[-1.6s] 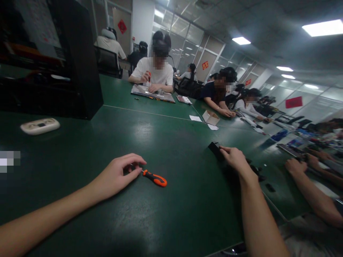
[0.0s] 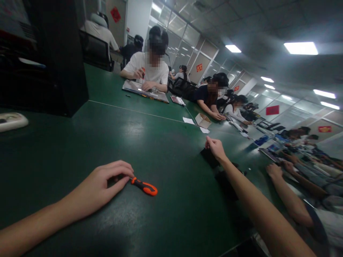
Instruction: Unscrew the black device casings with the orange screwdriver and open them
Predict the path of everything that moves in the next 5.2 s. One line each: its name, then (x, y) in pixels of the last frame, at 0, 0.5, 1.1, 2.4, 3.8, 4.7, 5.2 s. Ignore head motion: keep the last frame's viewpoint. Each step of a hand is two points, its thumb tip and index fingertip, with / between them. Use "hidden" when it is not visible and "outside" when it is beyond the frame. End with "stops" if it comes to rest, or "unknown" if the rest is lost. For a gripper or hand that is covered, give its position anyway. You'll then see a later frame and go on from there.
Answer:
orange and black screwdriver: (141, 185) (141, 184) (144, 170) (149, 161) (140, 177) (131, 171) (127, 167)
black device casing with circuit board: (227, 187) (227, 187) (202, 184) (120, 200) (120, 198) (126, 192) (125, 194)
flat black casing lid: (229, 183) (229, 183) (203, 179) (120, 195) (120, 192) (126, 185) (126, 186)
left hand: (131, 177)/(136, 180) (127, 179)/(137, 172) (125, 173)/(130, 172) (124, 212)/(137, 185) (118, 219)/(136, 169) (126, 201)/(134, 176) (126, 201)/(132, 176)
right hand: (207, 136)/(207, 147) (217, 136)/(214, 147) (203, 189)/(209, 190) (138, 165)/(149, 166) (140, 182)/(130, 188) (126, 174)/(125, 181) (112, 168)/(113, 166)

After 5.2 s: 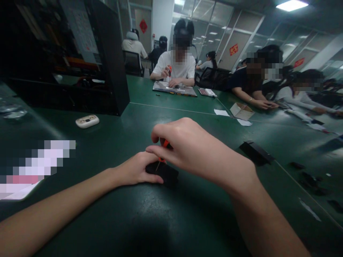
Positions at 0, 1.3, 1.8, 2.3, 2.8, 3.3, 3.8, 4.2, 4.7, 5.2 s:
orange and black screwdriver: (165, 148) (213, 166) (202, 168) (195, 166) (190, 164) (193, 171) (187, 163) (183, 160) (181, 163) (185, 157)
flat black casing lid: (162, 171) (163, 172) (164, 172) (166, 172) (164, 172) (163, 170) (165, 169) (164, 167) (164, 169) (160, 142)
left hand: (163, 182)/(167, 163) (167, 183)/(168, 167) (169, 183)/(169, 168) (170, 180)/(169, 167) (169, 192)/(172, 166) (169, 181)/(171, 166) (168, 177)/(173, 162) (164, 176)/(169, 160) (163, 178)/(167, 163) (157, 145)/(161, 144)
right hand: (155, 147)/(155, 147) (213, 153)/(223, 166) (199, 157)/(208, 167) (191, 155)/(197, 161) (187, 153)/(192, 160) (187, 162)/(194, 170) (183, 168)/(188, 164) (184, 165)/(182, 159) (183, 167)/(175, 162) (186, 162)/(181, 157)

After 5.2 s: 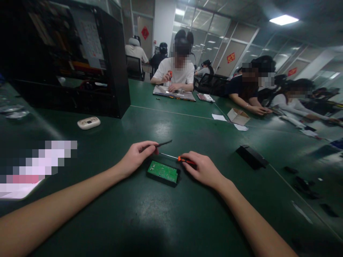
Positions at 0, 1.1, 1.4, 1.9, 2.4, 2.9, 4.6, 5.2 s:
orange and black screwdriver: (183, 160) (175, 182) (175, 182) (175, 182) (175, 182) (175, 182) (175, 182) (174, 171)
black device casing with circuit board: (163, 173) (282, 184) (283, 189) (281, 190) stops
flat black casing lid: (160, 145) (163, 170) (165, 171) (169, 177) (295, 183) (284, 187) stops
left hand: (157, 147)/(160, 147) (170, 176)/(173, 167) (171, 176)/(173, 168) (170, 185)/(175, 172) (172, 178)/(174, 174) (170, 175)/(172, 179) (169, 173)/(170, 178) (164, 170)/(169, 168)
right hand: (184, 165)/(180, 160) (272, 189)/(276, 177) (277, 191)/(279, 183) (182, 197)/(177, 172) (286, 187)/(284, 177) (287, 193)/(285, 184) (263, 167)/(269, 176) (247, 159)/(252, 158)

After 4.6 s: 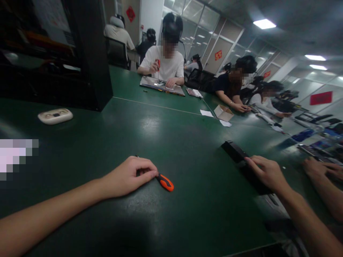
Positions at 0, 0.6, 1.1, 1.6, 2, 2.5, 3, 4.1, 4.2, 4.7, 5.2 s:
orange and black screwdriver: (162, 179) (162, 171) (152, 151) (154, 150) (186, 138) (182, 139) (164, 132) (168, 149) (167, 148) (168, 150) (166, 148)
black device casing with circuit board: (234, 152) (231, 151) (151, 169) stops
flat black casing lid: (236, 148) (233, 147) (152, 164) stops
left hand: (157, 173)/(158, 178) (151, 169)/(157, 167) (144, 154)/(150, 150) (147, 160)/(150, 149) (153, 173)/(157, 160) stops
right hand: (245, 160)/(249, 168) (231, 153)/(235, 152) (154, 162)/(161, 147) (154, 155)/(152, 156) (180, 140)/(181, 145) (176, 140)/(178, 143) (158, 122)/(161, 121) (162, 148)/(157, 151) (162, 147)/(157, 151) (162, 148)/(156, 154) (161, 149)/(158, 154)

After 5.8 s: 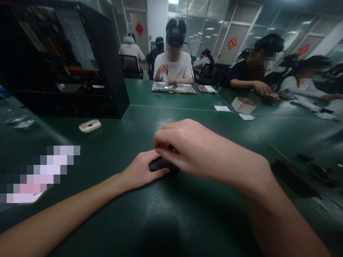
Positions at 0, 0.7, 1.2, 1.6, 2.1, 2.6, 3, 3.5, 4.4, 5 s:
orange and black screwdriver: (167, 146) (186, 134) (185, 133) (180, 134) (165, 135) (211, 144) (211, 148) (216, 146) (192, 163) (185, 159)
left hand: (168, 169)/(168, 162) (168, 170)/(170, 156) (167, 170)/(170, 156) (168, 170)/(170, 157) (159, 153)/(164, 153) (168, 170)/(170, 155) (167, 171)/(171, 157) (167, 171)/(171, 157) (167, 169)/(170, 157) (165, 167)/(168, 150)
right hand: (166, 151)/(160, 156) (185, 132)/(179, 135) (175, 136)/(177, 136) (177, 132)/(172, 134) (163, 132)/(160, 132) (208, 136)/(208, 134) (212, 141)/(212, 139) (217, 138)/(215, 138) (191, 158)/(190, 162) (185, 162)/(184, 157)

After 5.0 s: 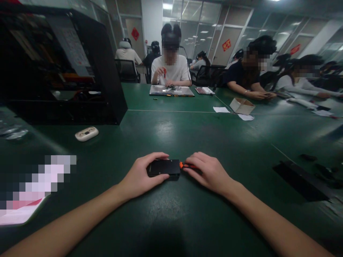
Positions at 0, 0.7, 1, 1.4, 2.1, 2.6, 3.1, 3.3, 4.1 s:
orange and black screwdriver: (187, 166) (181, 158) (181, 168) stops
black device casing with circuit board: (164, 171) (163, 171) (162, 171) (204, 146) (257, 145) (262, 149) stops
flat black casing lid: (164, 167) (140, 150) (140, 151) (154, 155) (165, 160) (165, 166) (267, 145) (262, 146) (266, 144)
left hand: (167, 176)/(168, 157) (141, 139)/(148, 144) (145, 144)/(149, 145) (160, 157)/(163, 160) (166, 164)/(171, 159) (170, 171)/(168, 158) (167, 163)/(171, 162) (167, 164)/(172, 164) (167, 167)/(169, 174)
right hand: (187, 169)/(185, 164) (183, 162)/(180, 159) (168, 177)/(165, 157) (209, 156)/(208, 136) (246, 140)/(251, 133) (180, 174)/(170, 162) (272, 144)/(273, 142) (267, 146)/(266, 144) (260, 132)/(259, 137)

